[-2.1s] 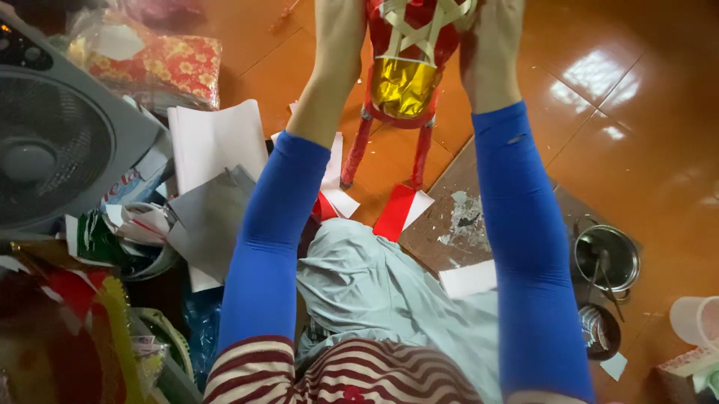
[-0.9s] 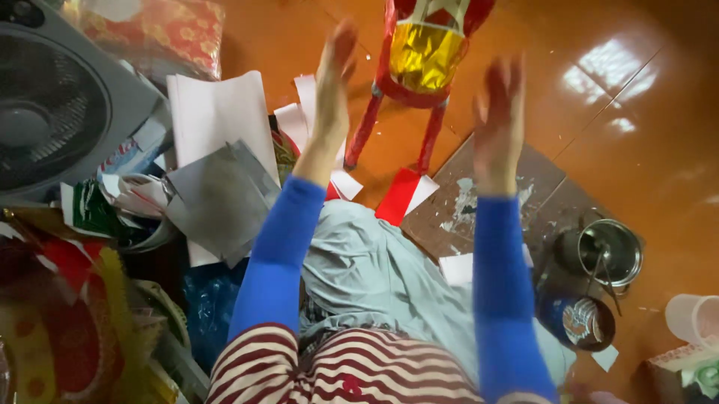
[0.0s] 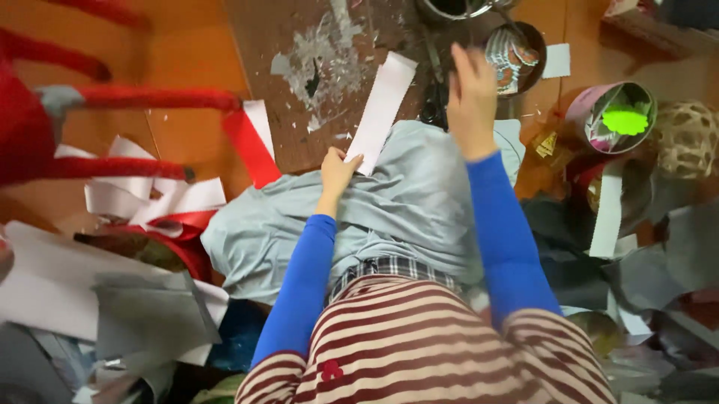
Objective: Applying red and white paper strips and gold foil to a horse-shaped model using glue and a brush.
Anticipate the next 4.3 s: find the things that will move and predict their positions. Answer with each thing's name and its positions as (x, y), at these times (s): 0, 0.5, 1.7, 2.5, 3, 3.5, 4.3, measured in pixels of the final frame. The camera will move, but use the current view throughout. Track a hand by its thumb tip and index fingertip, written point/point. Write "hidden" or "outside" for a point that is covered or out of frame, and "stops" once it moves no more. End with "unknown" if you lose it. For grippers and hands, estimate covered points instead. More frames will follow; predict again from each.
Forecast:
glue brush: (502, 18) outside (316, 121) (360, 155) (327, 117) (350, 139) hidden
red paper strip with white back: (380, 114) (377, 123) (326, 135) (334, 132) (321, 134) (313, 130) (298, 137)
left hand: (359, 155)/(343, 157) (343, 155)/(341, 149) (337, 160)/(342, 155) (339, 161)/(345, 155) (326, 161)/(335, 155) (314, 149)/(325, 141) (280, 140)/(290, 127)
right hand: (451, 74)/(453, 63) (482, 28)/(474, 19) (363, 152)/(345, 136) (396, 187)/(389, 172) (354, 147)/(343, 123) (362, 149)/(357, 133) (393, 65)/(385, 29)

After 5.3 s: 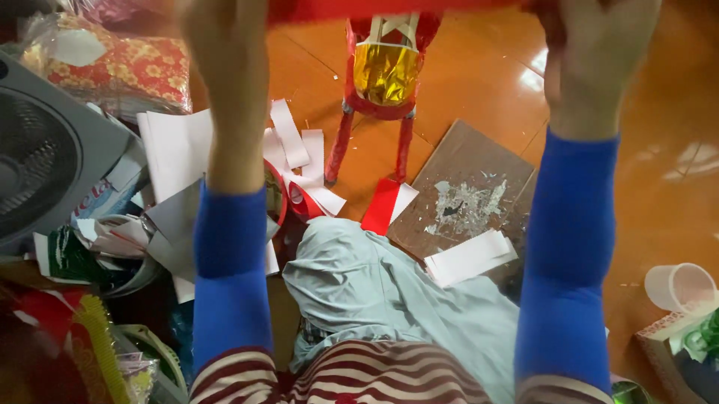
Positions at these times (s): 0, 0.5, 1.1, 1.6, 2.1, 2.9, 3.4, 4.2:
red paper strip with white back: (399, 7) outside outside outside outside outside hidden hidden
left hand: outside/(242, 15) outside outside outside outside (367, 33)/(373, 7) (319, 84)/(318, 64) (438, 279)/(430, 269)
right hand: outside outside outside outside outside (471, 18)/outside (470, 92)/(474, 68) (544, 292)/(555, 285)

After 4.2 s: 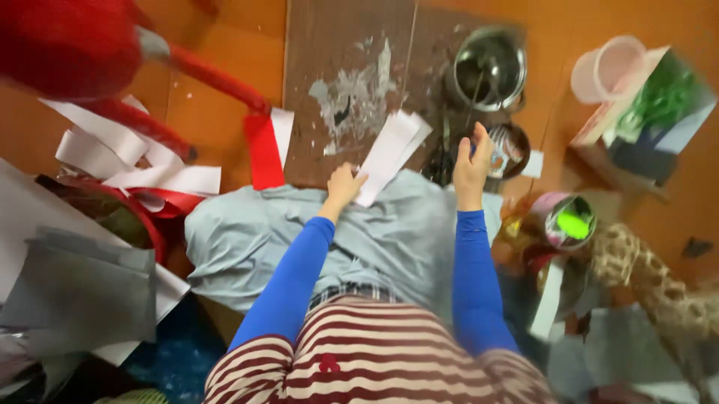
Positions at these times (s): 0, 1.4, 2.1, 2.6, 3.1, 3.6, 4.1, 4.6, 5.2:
glue brush: (477, 90) (454, 136) (456, 135) (459, 133) (465, 129) (453, 136) (354, 154) (345, 120) (340, 192)
red paper strip with white back: (386, 157) (318, 177) (314, 175) (318, 170) (316, 171) (314, 161) (332, 149) (336, 146) (330, 146)
left hand: (367, 176)/(356, 170) (321, 181)/(318, 174) (322, 180)/(317, 173) (323, 173)/(320, 161) (326, 180)/(325, 169) (324, 174)/(322, 162) (333, 174)/(331, 159) (337, 178)/(340, 171) (326, 172)/(333, 170)
right hand: (464, 140)/(473, 126) (458, 137)/(455, 132) (460, 134)/(461, 144) (465, 135)/(461, 145) (463, 141)/(465, 143) (462, 129)/(457, 127) (380, 177)/(381, 160) (363, 168)/(358, 141) (369, 238)/(363, 217)

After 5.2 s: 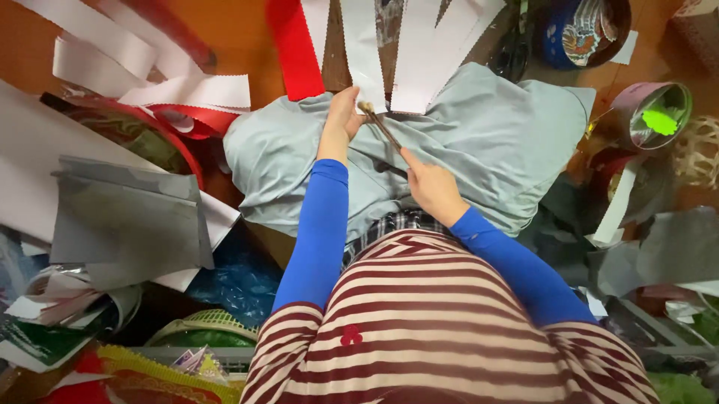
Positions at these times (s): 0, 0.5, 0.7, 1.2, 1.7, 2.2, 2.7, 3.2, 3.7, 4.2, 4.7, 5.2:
glue brush: (383, 129) (397, 132) (408, 123) outside (390, 35) outside outside stops
red paper strip with white back: (362, 54) (362, 55) (360, 47) (367, 44) (370, 51) (369, 80) (344, 90) (188, 136) hidden hidden hidden hidden
left hand: (357, 87)/(365, 84) (356, 87)/(368, 82) (356, 83)/(365, 76) (362, 77)/(372, 74) (367, 83)/(376, 80) (366, 92)/(375, 84) (334, 79)/(353, 78) (187, 154)/(175, 145) unknown
right hand: (409, 172)/(403, 148) (423, 168)/(419, 145) (428, 167)/(428, 143) (393, 54)/(394, 26) (412, 71)/(418, 37) outside (368, 127)/(343, 118) (210, 120)/(180, 132) unknown

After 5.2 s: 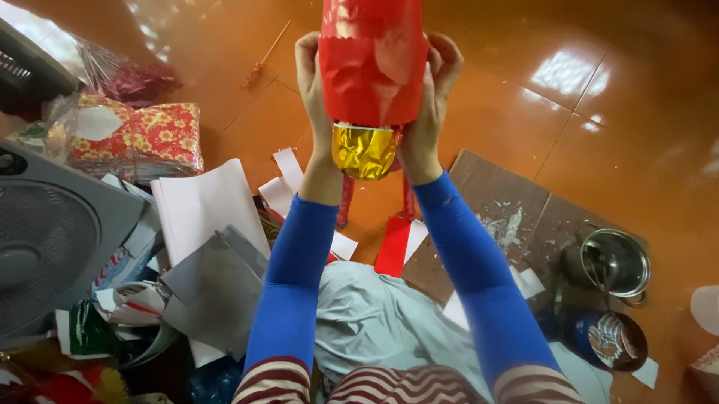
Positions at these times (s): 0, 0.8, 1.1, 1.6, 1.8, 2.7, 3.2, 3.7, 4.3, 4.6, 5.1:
glue brush: (606, 281) (606, 281) (606, 281) (606, 281) (606, 281) (606, 281) (602, 262) (518, 268) (442, 260) (426, 298) (449, 311)
red paper strip with white back: (372, 81) (375, 71) (380, 61) hidden hidden hidden hidden hidden hidden hidden hidden
red paper strip with white back: (455, 310) (455, 310) (455, 310) (455, 310) (455, 310) (500, 250) (482, 255) (455, 246) (430, 238) (435, 239) (442, 240)
left hand: (332, 47)/(336, 45) (346, 81)/(345, 57) (347, 96)/(356, 77) (382, 251)/(385, 248) (397, 276)/(398, 274) (426, 291)/(429, 291) (413, 298)/(417, 287) (411, 294)/(406, 281) (416, 294)/(412, 292) (416, 287)/(420, 288) (412, 285)/(420, 287)
right hand: (426, 64)/(432, 38) (407, 99)/(405, 73) (410, 86)/(410, 61) (431, 296)/(429, 297) (453, 319)/(454, 324) (451, 296)/(449, 288) (596, 289)/(596, 291) (514, 341)/(513, 335) (452, 308)/(455, 284) (439, 356)/(438, 332) (456, 371)/(457, 344)

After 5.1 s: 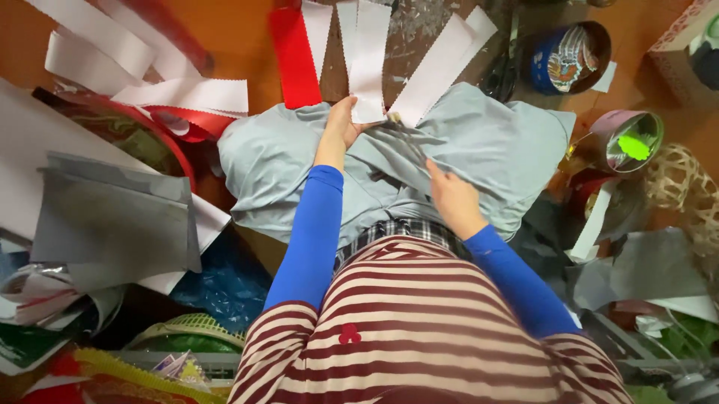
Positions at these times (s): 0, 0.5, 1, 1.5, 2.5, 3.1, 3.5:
glue brush: (410, 139) (401, 43) outside (593, 37) stops
red paper strip with white back: (370, 62) (386, 66) (390, 97) (350, 137) hidden hidden hidden
left hand: (353, 96)/(365, 93) (365, 99)/(375, 96) (383, 59)/(402, 56) (365, 80)/(377, 75) unknown
right hand: (432, 184)/(426, 158) (411, 95)/(413, 62) outside (398, 70)/(395, 62) unknown

